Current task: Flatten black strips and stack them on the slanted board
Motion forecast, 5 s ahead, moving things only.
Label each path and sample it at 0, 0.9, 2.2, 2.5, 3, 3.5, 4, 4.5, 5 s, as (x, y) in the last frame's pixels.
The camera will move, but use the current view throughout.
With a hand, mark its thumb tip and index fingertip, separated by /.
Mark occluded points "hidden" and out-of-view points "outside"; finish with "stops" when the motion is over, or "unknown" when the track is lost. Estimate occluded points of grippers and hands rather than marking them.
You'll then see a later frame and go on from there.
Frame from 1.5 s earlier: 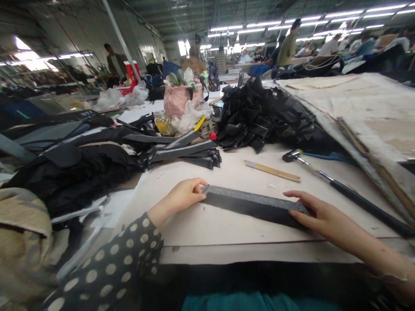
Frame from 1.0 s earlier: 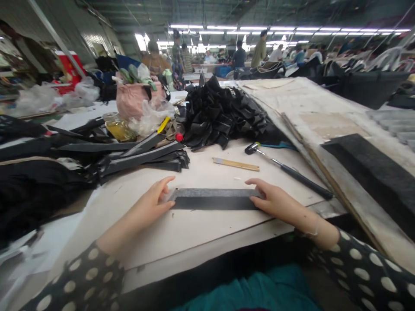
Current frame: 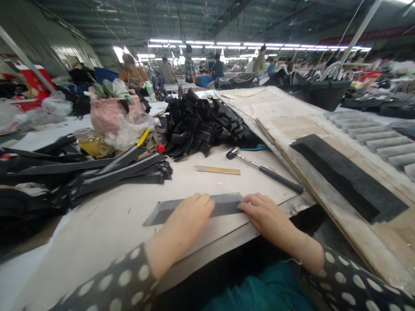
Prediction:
black strip with grey folded edges: (209, 206) (199, 207) (197, 209) (197, 208) (197, 208) (196, 209) stops
left hand: (201, 211)/(207, 213) (235, 205)/(240, 202) (234, 205)/(243, 200) (235, 207)/(246, 202) (234, 206)/(243, 202) (235, 206)/(236, 203) (233, 205)/(232, 192) (233, 205)/(230, 197) (233, 205)/(229, 190)
right hand: (246, 212)/(240, 213) (248, 203)/(242, 200) (254, 212)/(247, 208) (256, 216)/(249, 213) (261, 212)/(250, 210) (250, 203)/(241, 202) (247, 203)/(242, 204) (240, 198)/(239, 200) (238, 197)/(231, 196)

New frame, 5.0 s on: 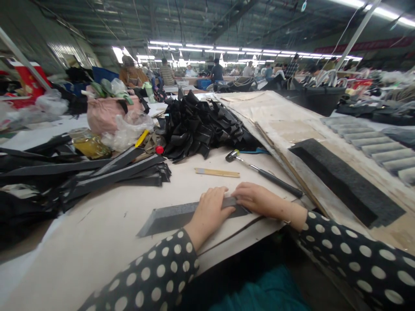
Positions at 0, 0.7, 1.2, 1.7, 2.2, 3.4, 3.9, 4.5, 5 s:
black strip with grey folded edges: (193, 214) (189, 213) (196, 219) (200, 215) (200, 227) (202, 227) (206, 228) (203, 221) (190, 218)
left hand: (233, 209)/(228, 194) (220, 213)/(224, 199) (148, 231)/(149, 225) (153, 208)/(160, 195) (163, 211)/(159, 202) (150, 209)/(155, 208) (155, 213)/(167, 205) (161, 215)/(165, 204) (156, 211)/(160, 214)
right hand: (238, 201)/(231, 200) (235, 210)/(236, 210) (235, 211)/(224, 201) (223, 232)/(209, 222) (168, 204)/(161, 201) (171, 207)/(167, 209) (176, 200)/(169, 205) (180, 213)/(181, 204) (178, 211)/(165, 210)

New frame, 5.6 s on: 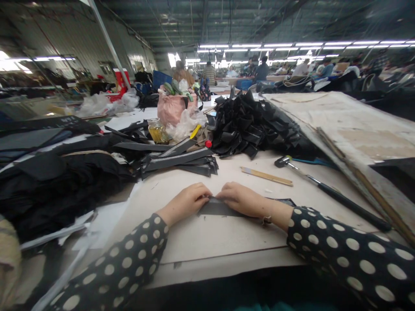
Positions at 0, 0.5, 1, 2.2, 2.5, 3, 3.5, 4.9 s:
black strip with grey folded edges: (235, 211) (243, 208) (241, 210) (251, 209) (253, 210) (254, 210) (259, 209) (247, 208)
left hand: (208, 198)/(212, 200) (195, 195)/(199, 198) (213, 204)/(222, 192) (233, 206)/(240, 202) (235, 205)/(244, 203) (250, 204)/(250, 204) (251, 206)/(262, 203) (219, 204)/(218, 205)
right hand: (226, 201)/(216, 200) (227, 206)/(220, 205) (241, 203)/(227, 191) (261, 204)/(248, 192) (268, 207)/(255, 205) (266, 210)/(258, 211) (288, 202)/(275, 198) (281, 210)/(281, 214)

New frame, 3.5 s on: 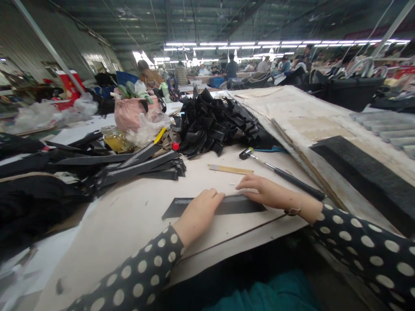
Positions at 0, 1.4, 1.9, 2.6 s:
black strip with grey folded edges: (222, 205) (211, 206) (208, 204) (218, 207)
left hand: (214, 203)/(225, 198) (183, 208)/(183, 208) (173, 210)/(175, 202) (173, 216)/(175, 206)
right hand: (245, 193)/(235, 191) (241, 201)/(242, 205) (230, 183)/(227, 185) (183, 207)/(182, 208)

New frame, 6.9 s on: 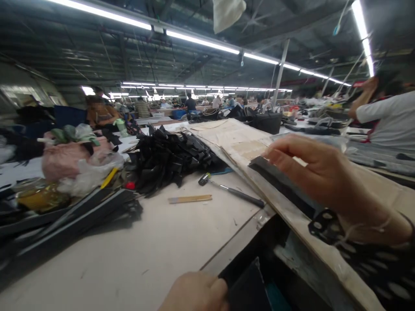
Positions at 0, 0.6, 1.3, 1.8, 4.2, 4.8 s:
wide grey strip with angled ends: hidden (171, 238) (165, 236) stops
narrow black strip: (289, 188) (289, 188) (289, 188) (272, 200) (242, 204) (244, 225)
narrow black strip: (294, 181) (294, 181) (294, 181) (266, 180) (309, 129) (242, 188)
left hand: (229, 293)/(220, 310) (141, 263)/(151, 305) (185, 246)/(190, 235) (225, 213)/(225, 204) (215, 218)/(215, 221) (201, 234)/(212, 231)
right hand: (264, 171)/(256, 170) (209, 229)/(193, 218) (267, 165)/(265, 152) (273, 189)/(246, 172) (309, 140)/(310, 125) (236, 232)/(229, 229)

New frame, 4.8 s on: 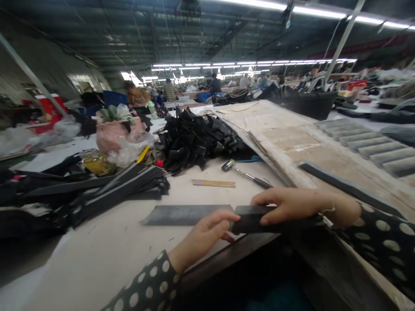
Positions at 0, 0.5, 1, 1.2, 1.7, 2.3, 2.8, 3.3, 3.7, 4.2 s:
narrow black strip: (272, 219) (212, 222) (195, 219) (194, 219) (194, 220) (192, 218) (192, 219) (191, 220) stops
left hand: (224, 220)/(236, 219) (167, 216)/(170, 198) (147, 219)/(153, 202) (149, 218)/(155, 202) (150, 220)/(156, 202) (146, 219)/(137, 228) (151, 220)/(148, 219) (149, 221)/(149, 216) stops
right hand: (264, 225)/(254, 221) (234, 234)/(221, 219) unknown

